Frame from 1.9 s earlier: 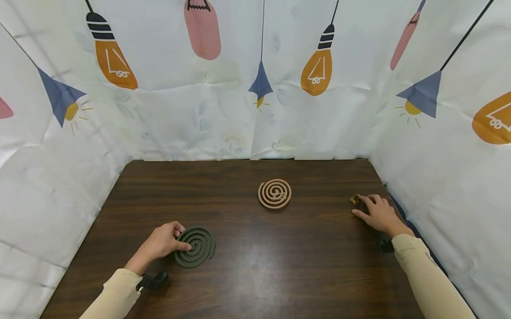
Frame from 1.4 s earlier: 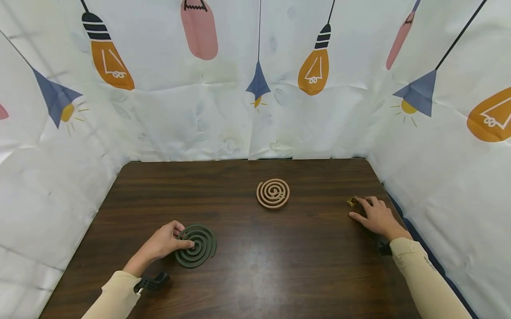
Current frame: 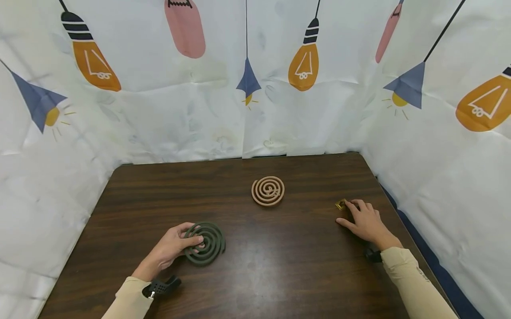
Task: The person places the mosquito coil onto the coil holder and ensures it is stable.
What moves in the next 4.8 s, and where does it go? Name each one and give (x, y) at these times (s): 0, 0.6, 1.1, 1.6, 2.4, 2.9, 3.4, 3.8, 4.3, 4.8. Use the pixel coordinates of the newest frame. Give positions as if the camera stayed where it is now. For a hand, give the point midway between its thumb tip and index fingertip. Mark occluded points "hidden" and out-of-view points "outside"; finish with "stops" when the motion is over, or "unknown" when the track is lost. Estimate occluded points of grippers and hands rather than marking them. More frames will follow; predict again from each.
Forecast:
dark green mosquito coil: (204, 244) (211, 241) (215, 240) (221, 237) (232, 232) (240, 230) (246, 228) (252, 227) (259, 223) (266, 222)
small gold metal coil holder: (342, 206) (335, 207) (335, 207) (334, 206) (326, 210) (319, 213) (313, 214) (308, 215) (302, 217) (299, 219)
left hand: (192, 236) (201, 234) (204, 233) (210, 230) (221, 225) (229, 222) (234, 220) (240, 219) (248, 216) (255, 214)
right hand: (336, 212) (330, 213) (331, 212) (331, 215) (322, 220) (315, 222) (309, 223) (303, 225) (297, 228) (294, 229)

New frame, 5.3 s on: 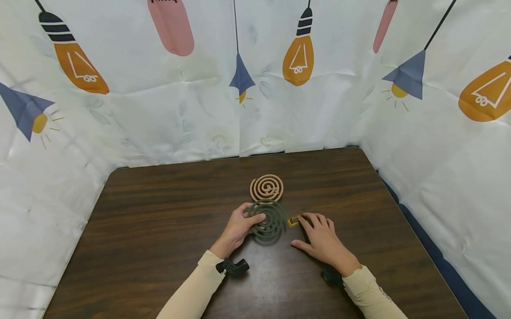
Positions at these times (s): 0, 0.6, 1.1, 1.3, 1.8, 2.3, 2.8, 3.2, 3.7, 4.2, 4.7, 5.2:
dark green mosquito coil: (267, 222) (270, 219) (272, 219) (273, 220) (277, 222) (280, 222) stops
small gold metal coil holder: (294, 222) (290, 223) (287, 224) (286, 225) (283, 226) (285, 227) (285, 227) (285, 227) hidden hidden hidden hidden
left hand: (255, 213) (257, 211) (260, 211) (262, 211) (266, 213) (268, 213) stops
right hand: (288, 232) (283, 233) (280, 235) (279, 237) (278, 239) (280, 241) stops

